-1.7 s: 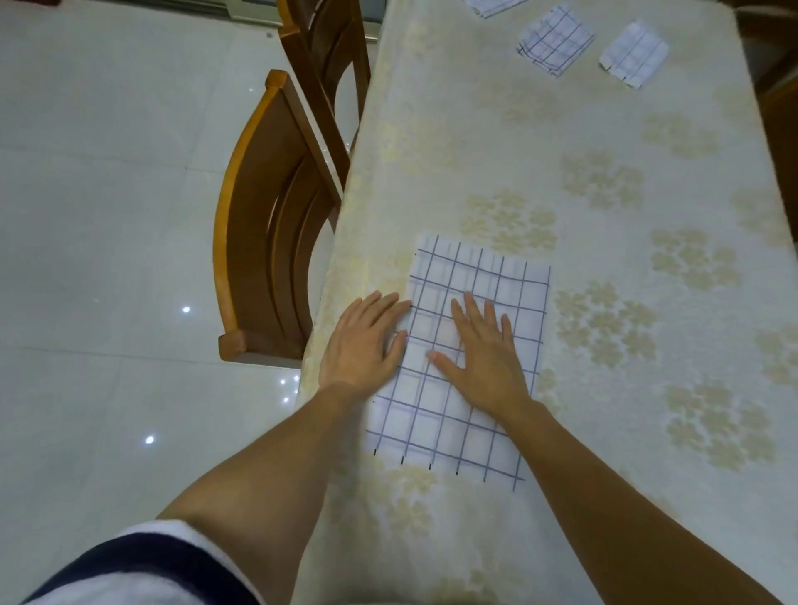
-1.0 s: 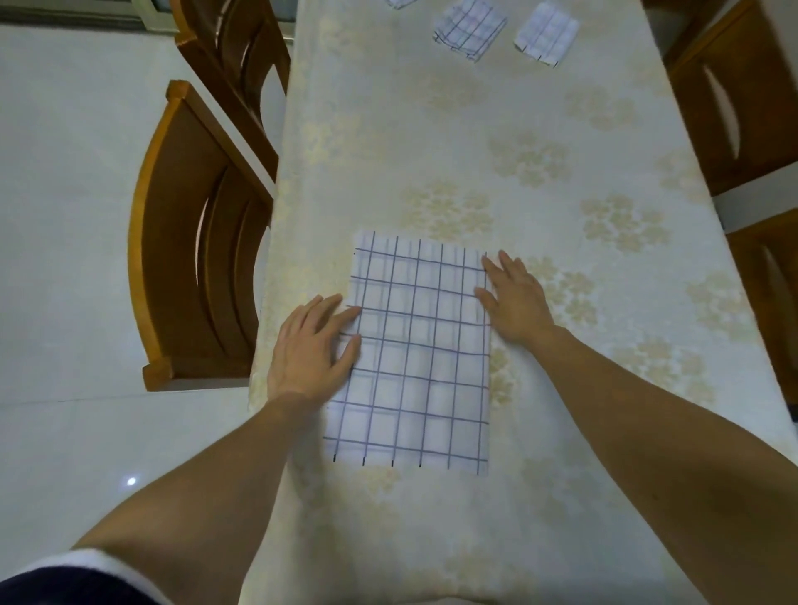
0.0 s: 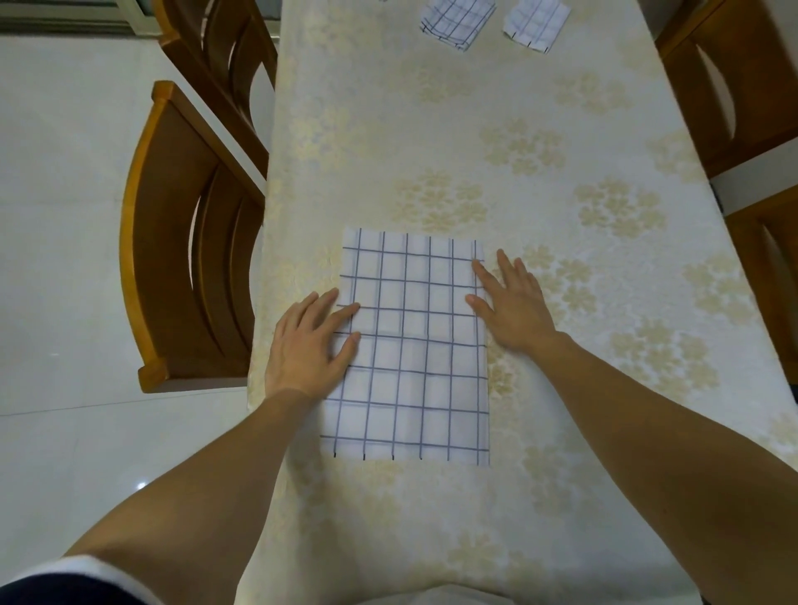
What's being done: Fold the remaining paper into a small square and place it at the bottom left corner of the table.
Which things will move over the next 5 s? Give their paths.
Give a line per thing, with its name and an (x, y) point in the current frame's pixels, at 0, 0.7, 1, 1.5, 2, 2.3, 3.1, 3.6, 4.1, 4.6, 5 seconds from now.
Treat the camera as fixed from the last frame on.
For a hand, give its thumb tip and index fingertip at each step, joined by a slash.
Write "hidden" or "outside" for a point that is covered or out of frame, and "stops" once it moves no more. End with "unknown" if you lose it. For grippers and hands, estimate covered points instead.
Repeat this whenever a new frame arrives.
white blue-checked paper sheet: (409, 342) (409, 342) (409, 342) (409, 342) (423, 362) (481, 429) (481, 398) (484, 387) stops
left hand: (354, 333)/(351, 304) (354, 333)/(351, 303) (356, 334)/(353, 304) (439, 346)/(449, 316) (489, 363)/(494, 357) (492, 326)/(481, 327) (411, 326)/(403, 331) (426, 332)/(416, 303) (412, 337)/(400, 301) (455, 402)/(450, 360) (421, 380)/(399, 333)
right hand: (472, 295)/(479, 261) (468, 374)/(474, 319) (470, 428)/(485, 340) (490, 385)/(506, 380) (499, 403)/(508, 412) (571, 404)/(581, 411) (550, 316)/(557, 319) (528, 317)/(536, 283) (533, 341)/(544, 305) (497, 399)/(506, 357) (570, 375)/(579, 340)

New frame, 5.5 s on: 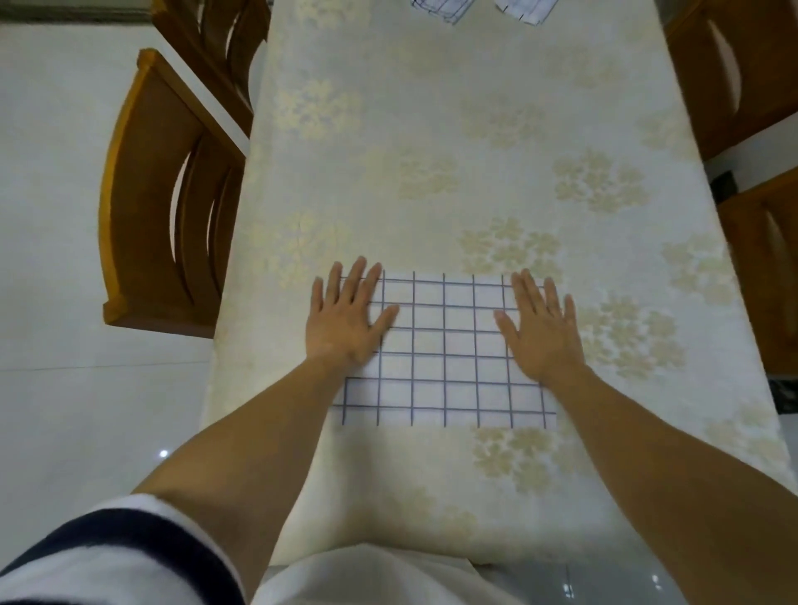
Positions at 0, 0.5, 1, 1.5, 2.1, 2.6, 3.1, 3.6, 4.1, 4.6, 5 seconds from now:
white blue-checked paper sheet: (439, 348) (440, 348) (441, 351) (429, 346) (371, 352) (375, 346) stops
left hand: (395, 305)/(375, 265) (434, 381)/(429, 285) (432, 390)/(426, 282) (433, 389)/(427, 280) (328, 315)/(326, 275) (320, 303)/(321, 269) (328, 313)/(323, 265) (325, 311)/(329, 272) (378, 329)/(384, 313) (428, 400)/(433, 353) (423, 382)/(437, 352)
right hand: (499, 313)/(521, 277) (498, 298)/(534, 293) (529, 335)/(529, 348) (488, 306)/(480, 306) (312, 334)/(347, 286) (345, 335)/(359, 290) (334, 332)/(356, 285) (425, 304)/(432, 278) (416, 326)/(429, 273) (416, 327)/(428, 272) (431, 310)/(428, 277)

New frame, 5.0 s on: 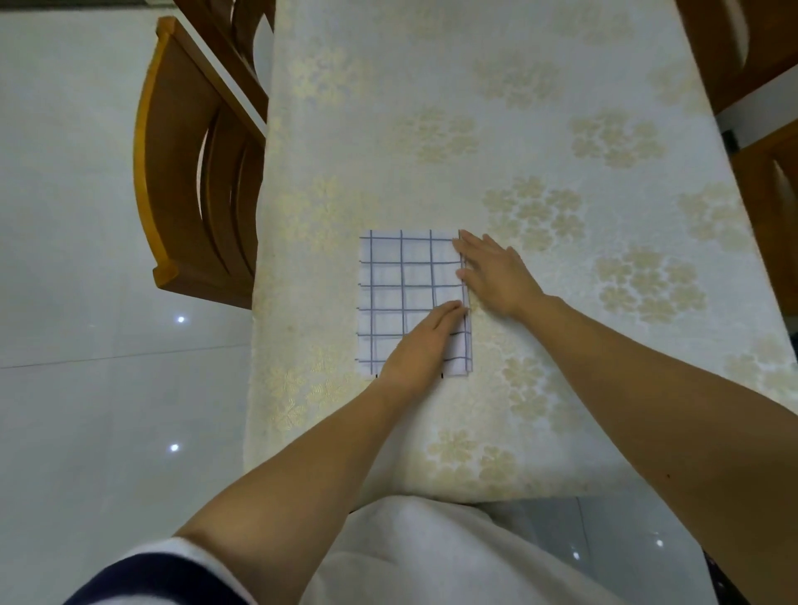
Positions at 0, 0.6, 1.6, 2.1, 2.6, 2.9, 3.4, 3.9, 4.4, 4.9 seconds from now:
white blue-checked paper sheet: (414, 302) (414, 302) (414, 302) (414, 302) (414, 302) (414, 302) (413, 307) (448, 320) (474, 315) (478, 313)
left hand: (462, 334)/(473, 306) (466, 354)/(465, 316) (475, 364)/(474, 316) (416, 264)/(406, 230) (399, 256)/(389, 219) (435, 284)/(468, 256) (445, 303)/(463, 282) (449, 244)/(439, 244) (463, 311)/(463, 261) (467, 364)/(467, 261)
right hand: (462, 268)/(457, 237) (458, 278)/(458, 238) (460, 251)/(457, 220) (428, 265)/(435, 235) (463, 263)/(473, 235) (442, 329)/(461, 294) (453, 316)/(471, 313) (503, 302)/(506, 301) (530, 278)/(541, 271) (529, 310)/(530, 311)

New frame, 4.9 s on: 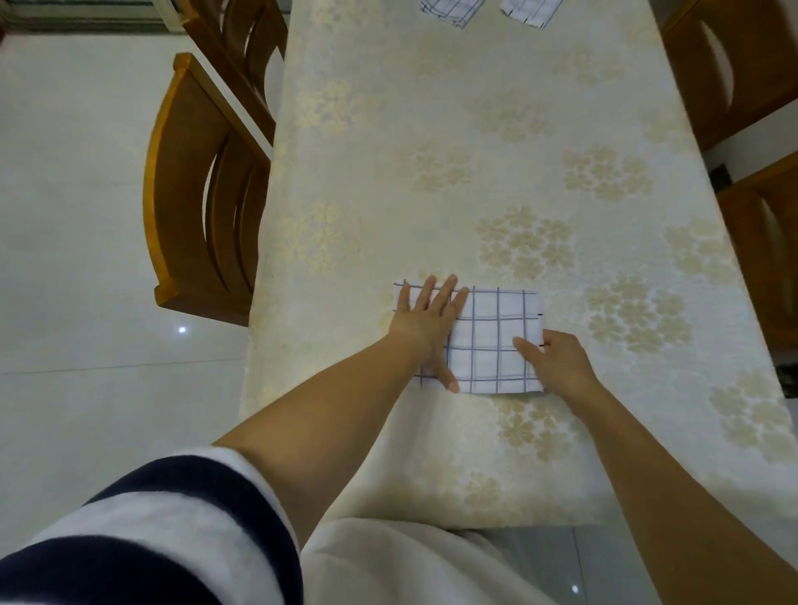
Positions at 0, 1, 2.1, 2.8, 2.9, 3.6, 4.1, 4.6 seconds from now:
white blue-checked paper sheet: (468, 338) (422, 335) (426, 334) (426, 334) (427, 334) (461, 344) stops
left hand: (456, 388)/(459, 286) (389, 315)/(388, 277) (425, 322)/(421, 279) (436, 308)/(462, 278) (454, 324)/(480, 311) (423, 292)/(419, 279) (417, 328)/(417, 291) (435, 330)/(440, 294)
right hand: (517, 337)/(519, 338) (438, 317)/(443, 286) (419, 340)/(455, 289) (456, 351)/(474, 346) (449, 341)/(466, 339) (507, 314)/(533, 296) (503, 346)/(523, 312) (471, 342)/(482, 309)

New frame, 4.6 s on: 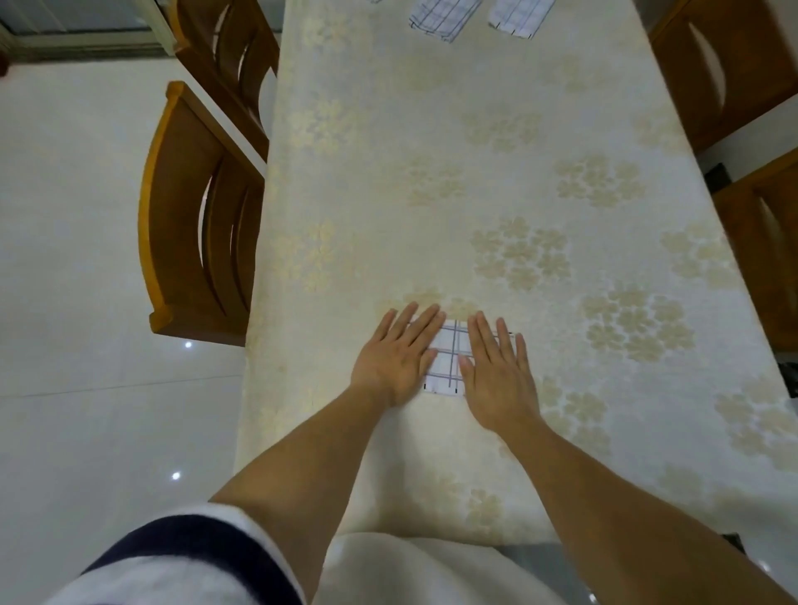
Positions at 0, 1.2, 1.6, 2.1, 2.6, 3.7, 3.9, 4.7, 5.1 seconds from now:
white blue-checked paper sheet: (458, 358) (452, 365) (438, 376) (378, 532) outside outside outside outside outside
left hand: (432, 346)/(436, 309) (426, 349)/(421, 324) (384, 335)/(385, 334) (285, 539)/(315, 492) outside outside outside outside outside
right hand: (468, 356)/(478, 322) (460, 358)/(465, 342) (465, 362)/(477, 360) (442, 514)/(441, 504) (150, 575)/(170, 545) outside outside outside outside

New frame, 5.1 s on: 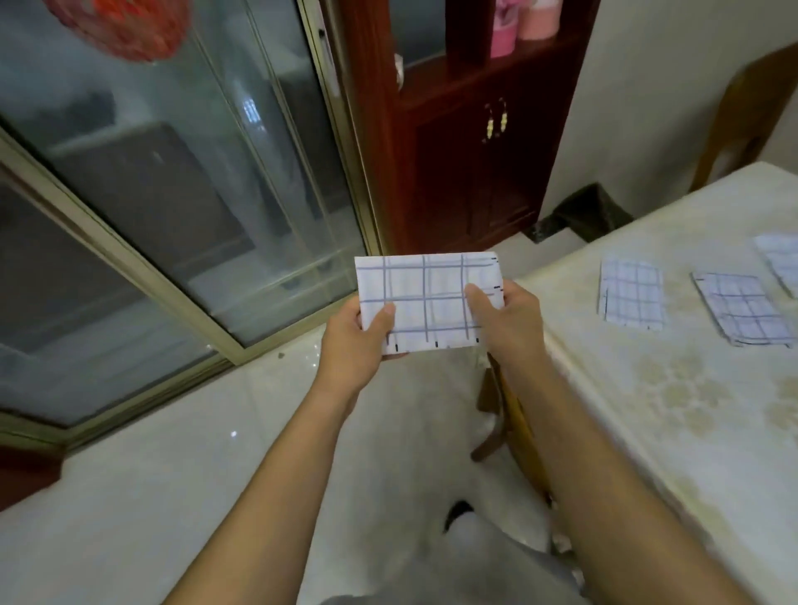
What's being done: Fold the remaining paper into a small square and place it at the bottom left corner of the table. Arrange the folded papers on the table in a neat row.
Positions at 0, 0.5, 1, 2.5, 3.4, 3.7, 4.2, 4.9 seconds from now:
white blue-checked paper sheet: (430, 302) (437, 193) (457, 143) (707, 113) outside outside outside outside
left hand: (386, 303)/(390, 292) (393, 190)/(398, 183) (430, 125)/(440, 123) (705, 95)/(713, 95) (779, 164)/(779, 164) (770, 180)/(756, 182) (765, 184)/outside (763, 191)/outside
right hand: (470, 282)/(470, 278) (473, 180)/(474, 180) (485, 136)/(487, 135) (720, 120)/(723, 121) outside outside (772, 190)/(797, 209) (785, 193)/outside

